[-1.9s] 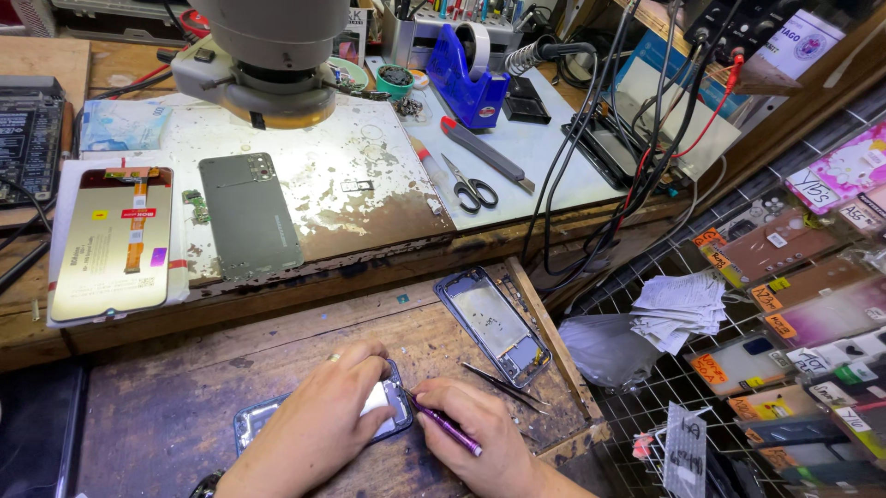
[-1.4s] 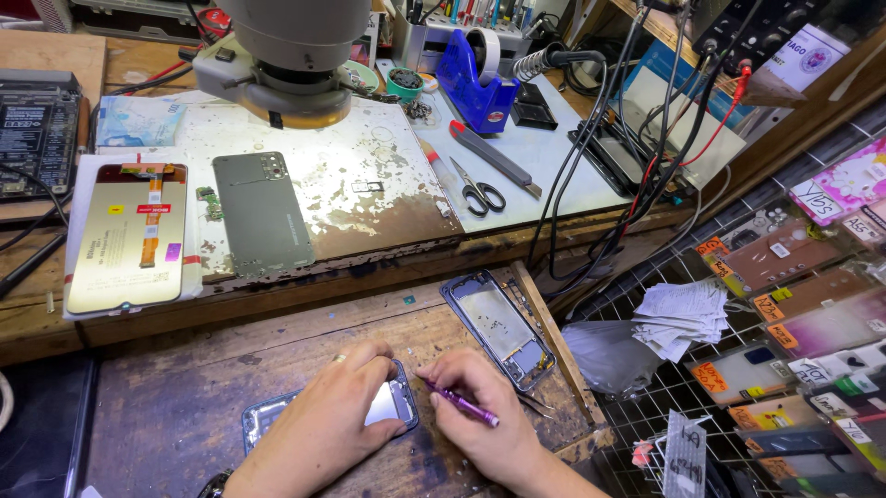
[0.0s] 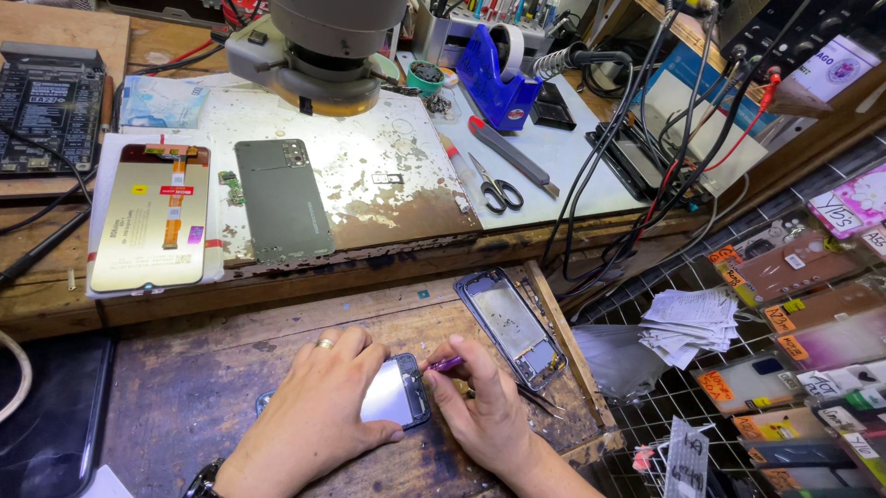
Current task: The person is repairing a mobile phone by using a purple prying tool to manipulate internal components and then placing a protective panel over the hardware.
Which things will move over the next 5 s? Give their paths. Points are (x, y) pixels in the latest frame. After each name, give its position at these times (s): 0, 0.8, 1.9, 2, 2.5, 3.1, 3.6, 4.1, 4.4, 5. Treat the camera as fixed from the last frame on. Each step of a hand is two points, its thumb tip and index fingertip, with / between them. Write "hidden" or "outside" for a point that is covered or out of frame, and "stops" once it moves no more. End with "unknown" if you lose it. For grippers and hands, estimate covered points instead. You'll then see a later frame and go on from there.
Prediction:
purple prying tool: (447, 364) (438, 356) hidden hidden hidden (506, 361) (498, 413) (469, 416) (464, 423) (468, 424)
right hand: (431, 377)/(455, 335) (439, 368)/(434, 328) (422, 383)/(425, 374) (426, 388)/(432, 384) (456, 342)/(461, 333) (510, 354)/(510, 334) (469, 411)/(464, 391) (442, 409)/(443, 388) (435, 411)/(437, 389) (441, 413)/(437, 396)

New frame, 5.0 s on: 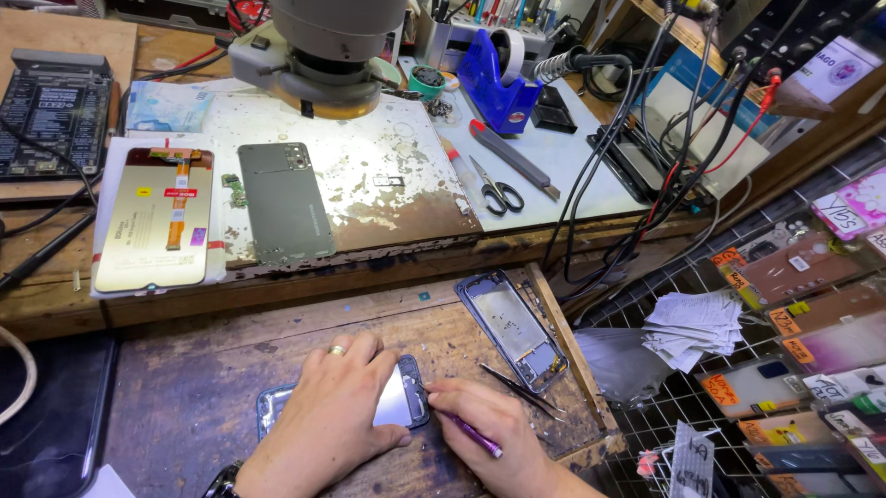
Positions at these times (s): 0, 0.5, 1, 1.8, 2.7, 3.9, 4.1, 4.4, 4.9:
right hand: (441, 418)/(437, 401) (437, 414)/(430, 394) (441, 415)/(434, 398) (437, 407)/(432, 387) (439, 405)/(434, 386) (437, 403)/(430, 385) (440, 401)/(433, 383) (435, 402)/(428, 385) (432, 402)/(425, 386)

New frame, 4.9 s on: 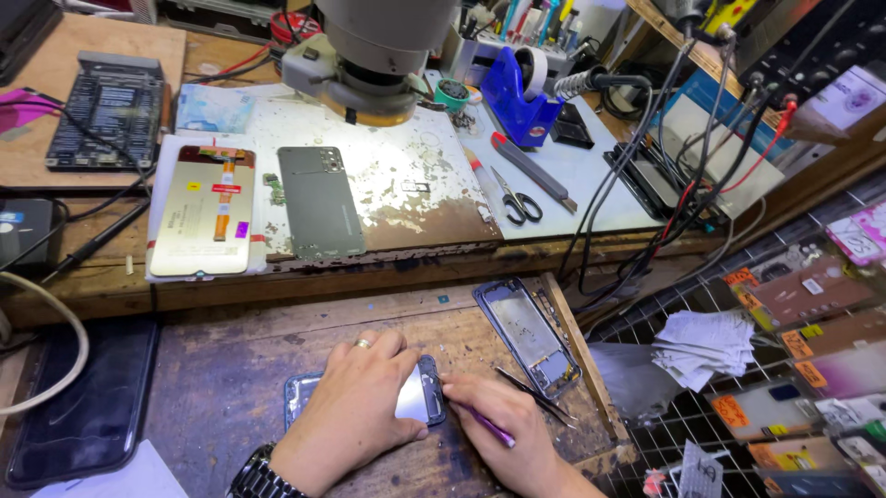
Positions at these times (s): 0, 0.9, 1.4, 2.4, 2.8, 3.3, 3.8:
purple prying tool: (483, 421) (486, 404) (481, 403) (475, 438) (476, 439) (477, 432) (470, 421)
left hand: (424, 436)/(424, 355) (390, 443)/(418, 356) (377, 410)/(315, 335) (365, 422)/(332, 326) stops
right hand: (453, 401)/(447, 384) (454, 399)/(447, 376) (454, 401)/(447, 381) (445, 431)/(429, 408) (448, 432)/(428, 410) (447, 430)/(434, 409) (439, 424)/(429, 406)

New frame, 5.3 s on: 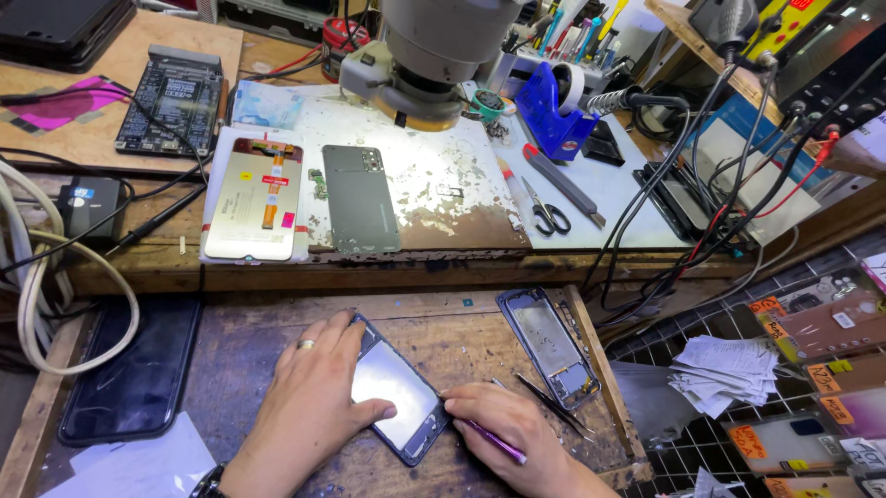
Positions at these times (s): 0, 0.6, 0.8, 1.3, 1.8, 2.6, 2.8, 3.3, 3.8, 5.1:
right hand: (463, 428)/(453, 409) (462, 425)/(452, 406) (459, 421)/(448, 402) (461, 423)/(448, 404) (461, 422)/(447, 404) (460, 423)/(448, 407) (463, 422)/(445, 403) (460, 416)/(437, 401) stops

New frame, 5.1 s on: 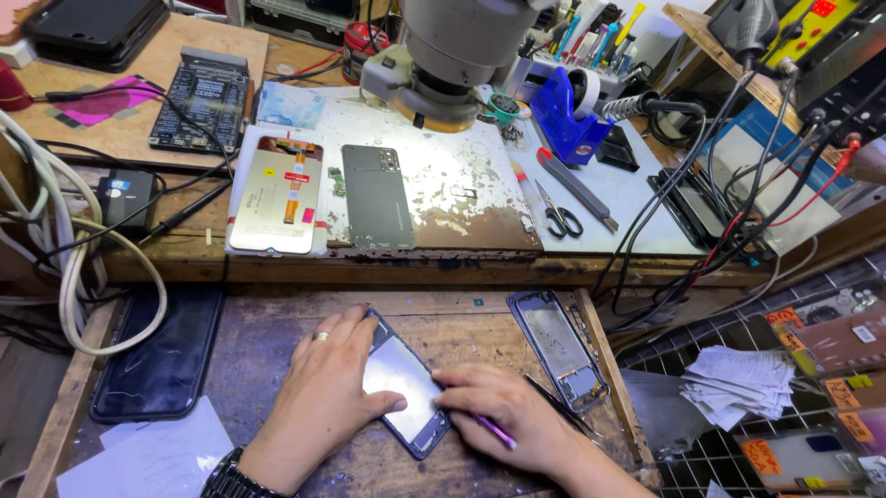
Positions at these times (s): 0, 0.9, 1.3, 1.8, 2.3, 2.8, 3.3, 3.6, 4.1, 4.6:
purple prying tool: (485, 423) (489, 419) (488, 408) (480, 400) (480, 404) (486, 412) (477, 402) (479, 402) (480, 377) (443, 379)
right hand: (459, 419)/(444, 400) (459, 411)/(446, 389) (458, 403)/(443, 384) (453, 397)/(440, 378) (453, 398)/(443, 380) (456, 404)/(442, 384) (449, 397)/(437, 378) (447, 393)/(434, 376) (447, 370)/(435, 352) (425, 361)/(427, 347)

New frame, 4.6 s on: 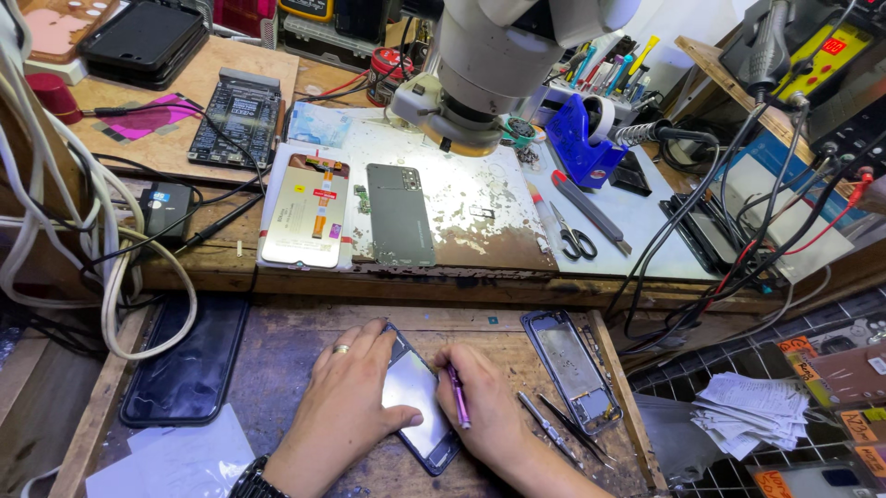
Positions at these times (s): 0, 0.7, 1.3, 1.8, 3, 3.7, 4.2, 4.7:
purple prying tool: (458, 394) (471, 424) (538, 426) (499, 481) (515, 468) (504, 451) (510, 460) (510, 457)
right hand: (441, 376)/(443, 363) (451, 409)/(455, 391) (507, 395)/(501, 378) (479, 467)/(477, 444) (483, 456)/(489, 448) (471, 440)/(475, 431) (471, 443)/(478, 437) (468, 440)/(473, 430)

